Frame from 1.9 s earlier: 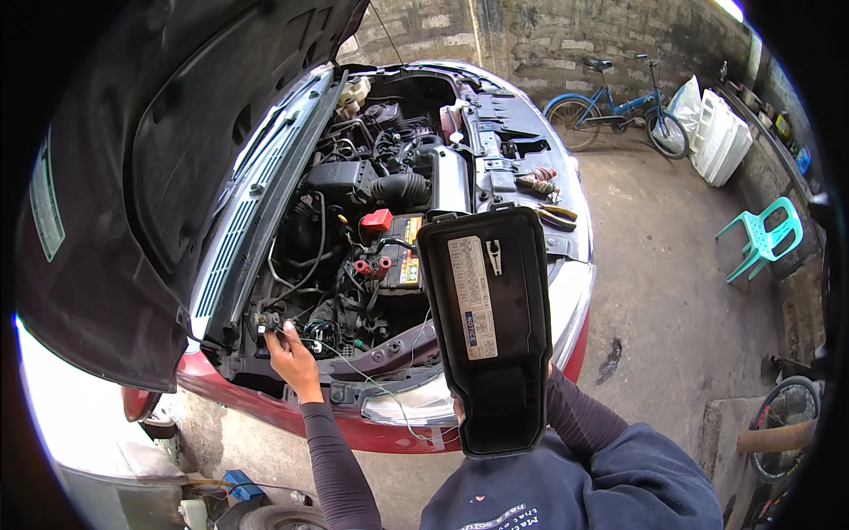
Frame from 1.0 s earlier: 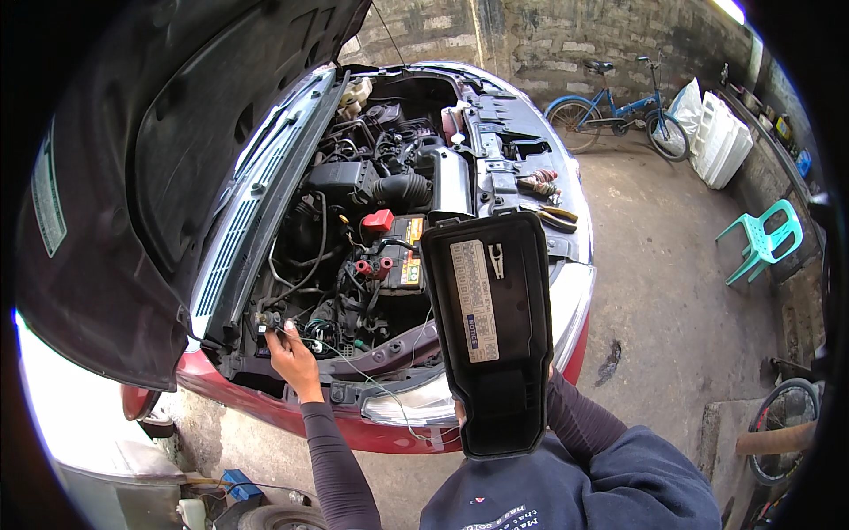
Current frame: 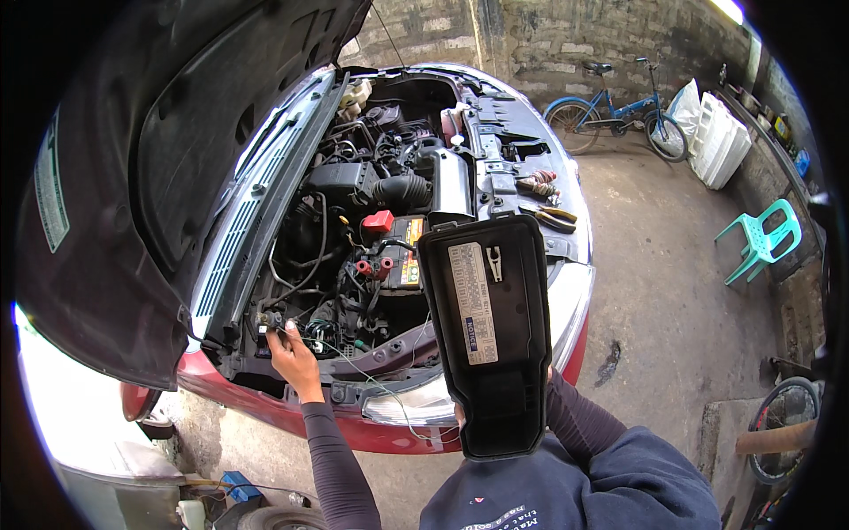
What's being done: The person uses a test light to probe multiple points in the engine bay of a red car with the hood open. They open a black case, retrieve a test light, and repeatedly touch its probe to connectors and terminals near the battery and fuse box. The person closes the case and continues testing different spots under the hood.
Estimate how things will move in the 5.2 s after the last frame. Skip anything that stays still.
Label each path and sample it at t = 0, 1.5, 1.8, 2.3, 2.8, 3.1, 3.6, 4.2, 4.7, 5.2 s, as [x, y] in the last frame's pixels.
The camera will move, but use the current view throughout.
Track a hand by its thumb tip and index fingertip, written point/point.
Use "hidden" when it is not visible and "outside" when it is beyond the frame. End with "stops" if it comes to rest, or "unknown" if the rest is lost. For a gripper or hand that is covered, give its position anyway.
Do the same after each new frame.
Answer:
black plastic fuse box cover: hidden [493, 265] [489, 247] [461, 246] [450, 245] stops
black test light with green wire: [281, 335] [282, 332] [282, 328] [283, 324] [344, 292] [316, 317] [285, 301] [275, 309] stops
left hand: [288, 324]/[276, 316] [290, 324]/[278, 315] [292, 323]/[279, 315] [296, 320]/[282, 313] [326, 313]/[303, 292] [321, 335]/[291, 312] [237, 367]/[218, 374] [234, 372]/[218, 377] stops

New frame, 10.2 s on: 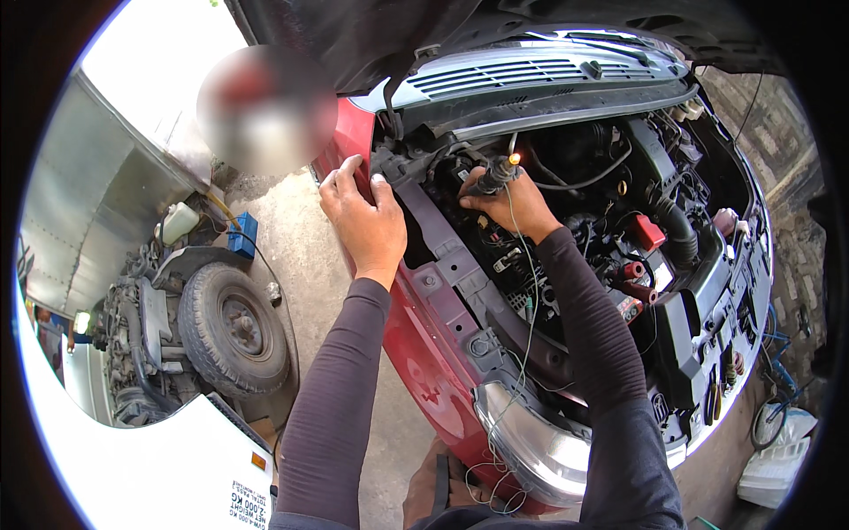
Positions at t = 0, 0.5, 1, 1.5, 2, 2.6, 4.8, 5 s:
left hand: [375, 178]/[358, 160] [386, 180]/[363, 159] [389, 178]/[368, 159] [384, 177]/[363, 160] [381, 177]/[361, 158] [381, 177]/[361, 159] [392, 171]/[369, 155] [391, 170]/[368, 154]
right hand: [463, 204]/[466, 194] [471, 206]/[471, 195] [478, 202]/[481, 193] [478, 202]/[482, 189] [472, 201]/[473, 190] [472, 199]/[472, 189] [517, 185]/[514, 167] [518, 178]/[515, 161]

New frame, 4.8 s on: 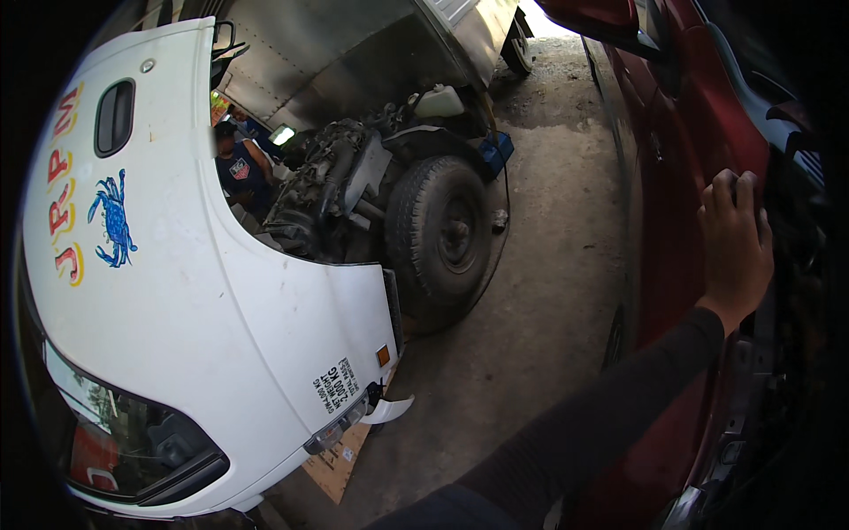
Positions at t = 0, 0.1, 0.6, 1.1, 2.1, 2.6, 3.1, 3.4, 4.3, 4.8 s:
right hand: [797, 301]/[801, 281] [798, 295]/[802, 275] [790, 294]/[791, 279] [782, 290]/[784, 276] [781, 285]/[782, 271] [783, 284]/[784, 271] [782, 286]/[784, 272] [778, 281]/[781, 266] stops

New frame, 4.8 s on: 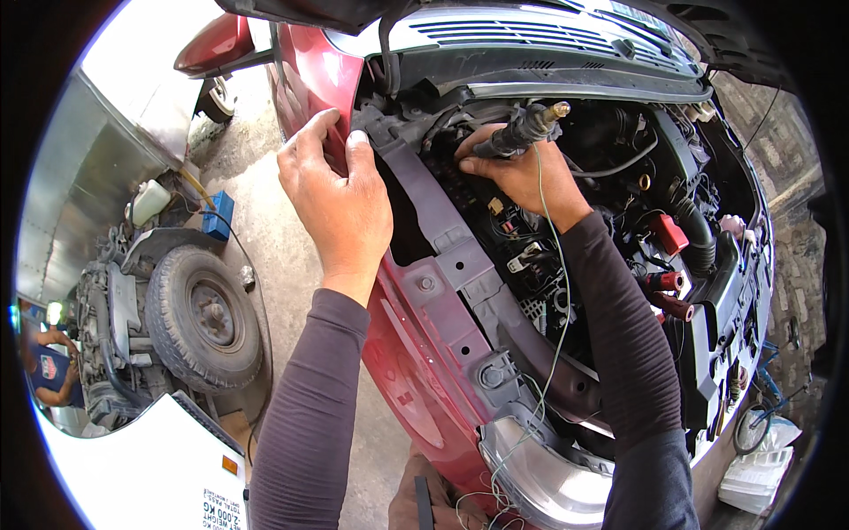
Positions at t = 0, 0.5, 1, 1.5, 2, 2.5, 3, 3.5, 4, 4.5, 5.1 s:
black test light with green wire: [519, 135] [515, 135] [513, 137] [513, 136] [509, 135] [506, 136] [503, 132] [501, 136] [504, 132] [608, 113] [689, 410]
left hand: [359, 139]/[338, 119] [359, 140]/[338, 119] [360, 139]/[339, 119] [360, 140]/[339, 120] [360, 139]/[339, 119] [361, 139]/[340, 119] [360, 139]/[339, 119] [361, 139]/[339, 118] [361, 139]/[339, 118] [352, 137]/[332, 117] [333, 141]/[315, 123]
right hand: [463, 168]/[460, 155] [463, 170]/[460, 156] [466, 166]/[463, 154] [463, 166]/[461, 153] [460, 165]/[459, 152] [461, 164]/[460, 150] [456, 162]/[454, 147] [458, 159]/[456, 144] [459, 159]/[459, 146] [515, 148]/[516, 139] [616, 379]/[621, 372]

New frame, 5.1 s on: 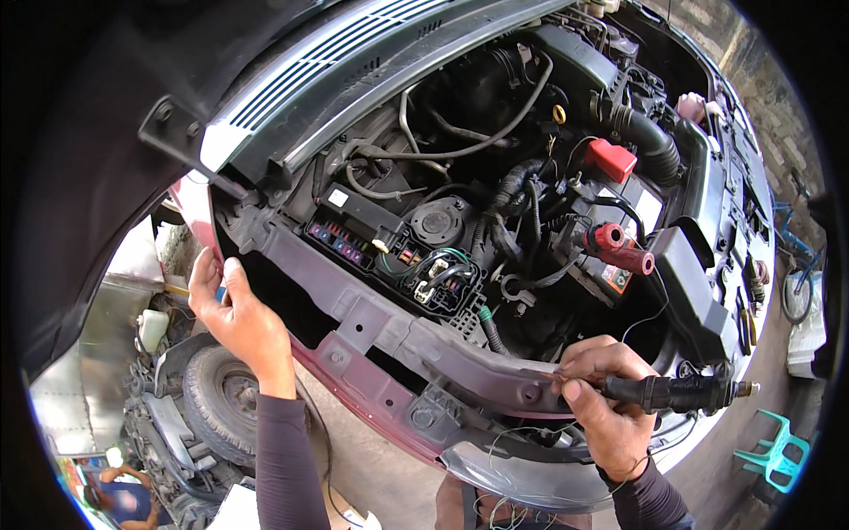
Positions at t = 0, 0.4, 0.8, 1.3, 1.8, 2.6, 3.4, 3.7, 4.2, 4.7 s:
black test light with green wire: [667, 394] [586, 242] [503, 225] [494, 226] [494, 225] [507, 218] [499, 230] [499, 228] [499, 222] [487, 220]
right hand: [560, 384]/[566, 371] [475, 266]/[477, 249] [432, 253]/[435, 238] [427, 254]/[430, 240] [429, 250]/[426, 236] [436, 255]/[438, 241] [429, 258]/[426, 245] [432, 255]/[427, 243] [434, 254]/[429, 245] [428, 249]/[425, 238]

